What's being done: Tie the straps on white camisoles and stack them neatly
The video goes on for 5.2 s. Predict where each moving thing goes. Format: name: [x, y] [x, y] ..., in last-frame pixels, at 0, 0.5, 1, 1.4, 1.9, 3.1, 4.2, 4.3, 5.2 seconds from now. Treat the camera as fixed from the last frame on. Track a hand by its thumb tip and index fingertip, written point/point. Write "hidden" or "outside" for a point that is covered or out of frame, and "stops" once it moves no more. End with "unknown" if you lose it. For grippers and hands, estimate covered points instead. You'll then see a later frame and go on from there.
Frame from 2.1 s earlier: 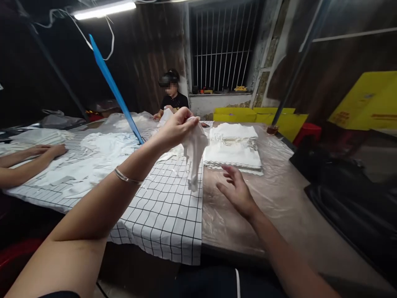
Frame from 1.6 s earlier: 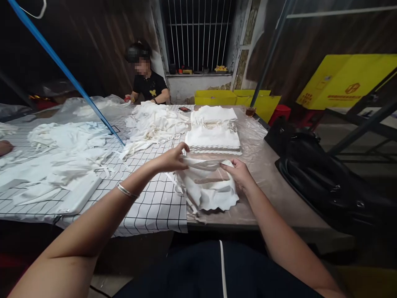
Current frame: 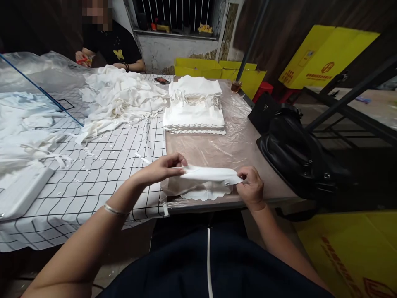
white camisole: [205, 180] [195, 185] [200, 182] [201, 165] [207, 168] [197, 174] [221, 26] [230, 32] [202, 180]
left hand: [187, 173]/[186, 169] [169, 214]/[172, 202] [186, 181]/[179, 169] [195, 154]/[194, 152] [164, 154]/[167, 153] [174, 172]/[171, 165] outside [159, 10]/[161, 19] [158, 193]/[156, 200]
right hand: [239, 177]/[237, 178] [232, 172]/[231, 174] [225, 169]/[230, 172] [203, 138]/[218, 142] [211, 132]/[231, 133] [224, 160]/[231, 151] [298, 5]/[300, 19] unknown

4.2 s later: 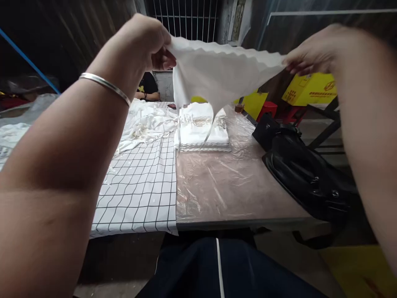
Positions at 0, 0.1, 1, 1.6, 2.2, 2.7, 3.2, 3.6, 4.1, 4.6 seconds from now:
white camisole: [220, 73] [227, 77] [209, 194] [209, 195] [209, 194] [206, 195] [205, 192] [202, 192] [206, 197] [213, 199]
left hand: [169, 49]/[171, 52] [176, 68]/[177, 72] [168, 206]/[165, 213] [169, 207]/[168, 212] [170, 207]/[169, 212] [170, 208]/[169, 212] [171, 207]/[175, 198] [161, 208]/[163, 203] [178, 176]/[172, 184] [180, 186]/[184, 189]

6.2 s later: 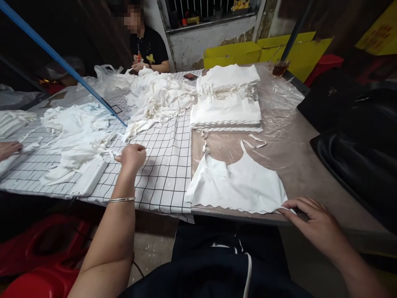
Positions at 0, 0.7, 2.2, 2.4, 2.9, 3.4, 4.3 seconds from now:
white camisole: [237, 187] [243, 182] [250, 187] [248, 186] [240, 180] [238, 185] [236, 190]
left hand: [146, 150]/[148, 150] [170, 185]/[173, 189] [220, 183]/[218, 178] [221, 180]/[214, 176] [212, 196]/[205, 189] [198, 211]/[206, 202] [213, 221]/[211, 212]
right hand: [281, 207]/[282, 209] [281, 209]/[284, 209] [309, 209]/[305, 203] [309, 210]/[302, 203] [304, 208]/[300, 203] [305, 220]/[300, 209] [209, 147]/[205, 146]

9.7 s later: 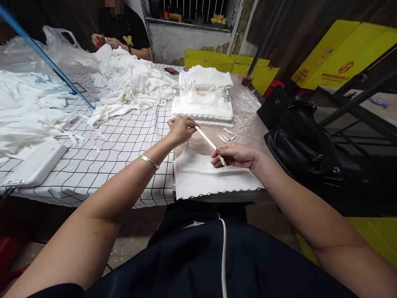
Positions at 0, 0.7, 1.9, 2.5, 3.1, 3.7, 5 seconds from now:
white camisole: [214, 176] [214, 177] [218, 178] [218, 176] [216, 179] [211, 179] [201, 175]
left hand: [197, 128]/[199, 131] [201, 169]/[197, 166] [199, 168]/[199, 169] [200, 167]/[198, 171] [199, 168]/[198, 171] [199, 171]/[196, 173] [213, 187]/[215, 169]
right hand: [212, 151]/[213, 156] [210, 147]/[212, 146] [203, 164]/[206, 160] [198, 162]/[198, 157] [198, 165]/[203, 165] [190, 141]/[195, 136] [231, 141]/[231, 144]

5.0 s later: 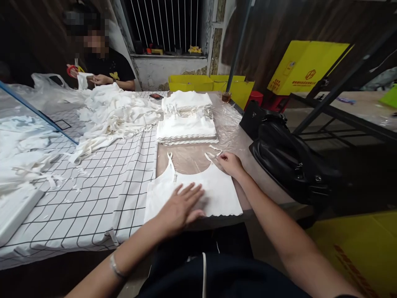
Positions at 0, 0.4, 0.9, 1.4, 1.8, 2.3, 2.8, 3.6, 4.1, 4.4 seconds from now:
left hand: [203, 214]/[204, 192] [234, 206]/[241, 201] [212, 169]/[221, 171] [219, 167]/[223, 169] [215, 166]/[217, 166] [209, 161]/[211, 162] [206, 186]/[202, 183] [208, 185]/[207, 189] [209, 185]/[207, 189] [207, 188]/[205, 186]
right hand: [218, 157]/[218, 161] [214, 148]/[213, 147] [248, 206]/[241, 216] [222, 173]/[218, 180] [231, 195]/[229, 197] [244, 213]/[241, 217] [222, 157]/[226, 156] [211, 182]/[210, 179] [205, 180]/[207, 178] [207, 174]/[209, 171]

